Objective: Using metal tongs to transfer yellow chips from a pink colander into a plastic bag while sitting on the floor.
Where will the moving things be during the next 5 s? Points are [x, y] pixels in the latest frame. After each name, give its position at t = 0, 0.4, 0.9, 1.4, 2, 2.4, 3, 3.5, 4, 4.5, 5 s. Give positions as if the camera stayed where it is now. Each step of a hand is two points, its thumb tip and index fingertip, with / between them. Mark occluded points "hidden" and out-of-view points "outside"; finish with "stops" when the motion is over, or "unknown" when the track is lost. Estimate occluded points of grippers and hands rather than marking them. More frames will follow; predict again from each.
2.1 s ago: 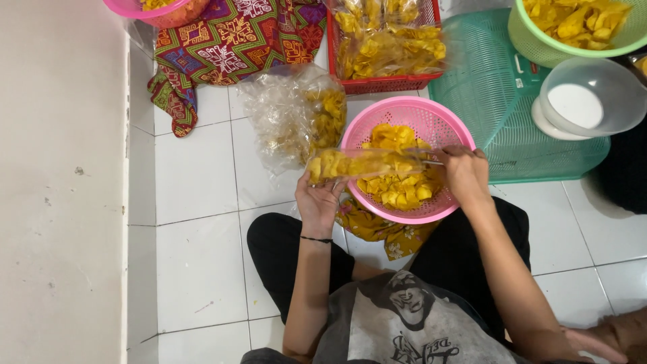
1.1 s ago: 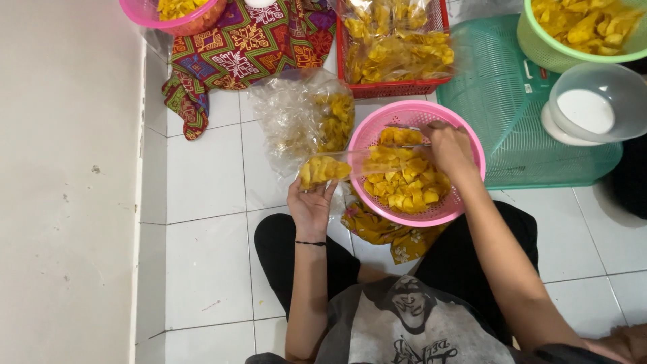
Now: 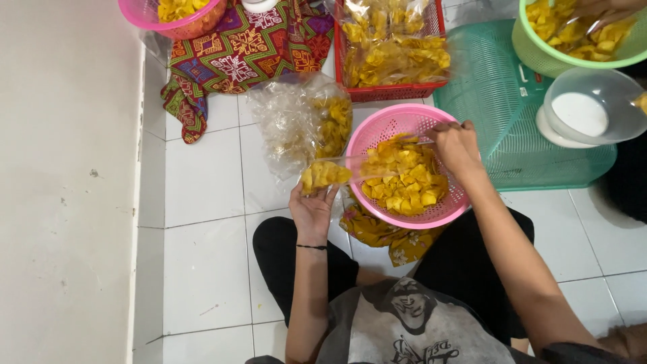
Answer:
metal tongs: [427, 138] [469, 162] [468, 187] [439, 190] [417, 198] [461, 180] [457, 188] [454, 181] [457, 182] [460, 169] [472, 189]
narrow clear plastic bag of yellow chips: [346, 172] [353, 173] [359, 175] [366, 177] [371, 179] [367, 174] [356, 173] [355, 174] [355, 174] [354, 175] [360, 177]
left hand: [300, 180]/[309, 174] [308, 184]/[319, 176] [317, 185]/[332, 174] [333, 183]/[346, 178] [346, 176]/[353, 176] [335, 177]/[345, 176] [321, 177]/[331, 173] [319, 178]/[329, 173] [320, 178]/[330, 173] [318, 181]/[328, 177] [326, 182]/[339, 178]
right hand: [433, 142]/[428, 138] [479, 180]/[488, 159] [485, 203]/[494, 187] [457, 205]/[462, 188] [436, 212]/[436, 197] [471, 205]/[483, 176] [461, 205]/[466, 187] [464, 195]/[462, 182] [470, 196]/[466, 180] [477, 179]/[474, 162] [489, 206]/[497, 187]

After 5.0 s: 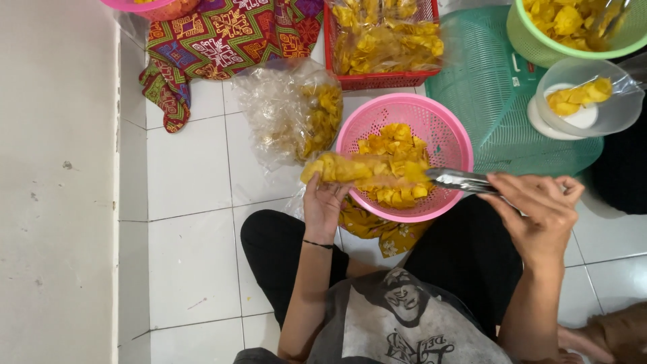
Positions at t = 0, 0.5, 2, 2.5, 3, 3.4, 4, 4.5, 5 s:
metal tongs: [465, 181] [423, 177] [416, 163] [425, 173] [437, 172] [474, 175] [454, 189] [451, 174] [447, 158]
narrow clear plastic bag of yellow chips: [351, 169] [361, 173] [342, 166] [361, 170] [361, 171] [361, 170] [365, 176] [369, 169] [364, 162]
left hand: [316, 174]/[329, 170] [334, 174]/[341, 173] [306, 172]/[317, 168] [330, 169]/[338, 172] [331, 168]/[337, 173] [331, 175]/[342, 171] [337, 176]/[347, 171] [342, 175]/[347, 175] [332, 171]/[337, 168]
right hand: [481, 198]/[490, 179] [443, 188]/[443, 169] [427, 171]/[424, 163] [437, 184]/[437, 170] [446, 186]/[451, 172] [477, 195]/[493, 172] [469, 206]/[471, 184] [463, 195]/[473, 169] [452, 176]/[454, 157]

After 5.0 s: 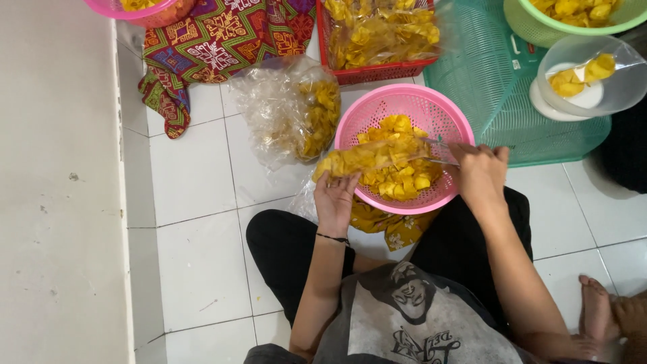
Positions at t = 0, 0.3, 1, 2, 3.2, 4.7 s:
metal tongs: [442, 151] [432, 142] [431, 141] [440, 164] [436, 156] [400, 165]
right hand: [448, 168]/[449, 150] [441, 155]/[441, 149] [440, 153]/[438, 142] [451, 178]/[450, 159] [450, 164]/[445, 154] [420, 169]/[412, 161]

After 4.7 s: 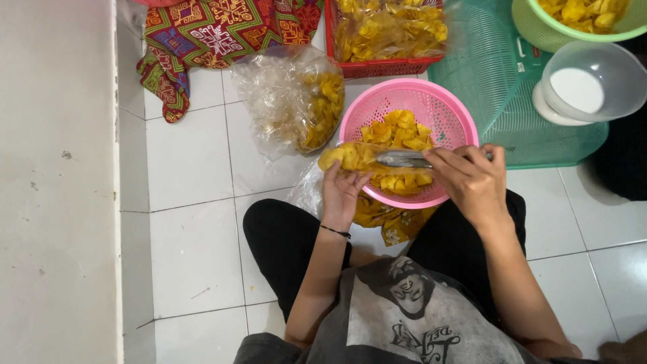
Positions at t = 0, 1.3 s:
metal tongs: [410, 159] [450, 148]
right hand: [429, 164]/[423, 155] [461, 157]/[458, 147]

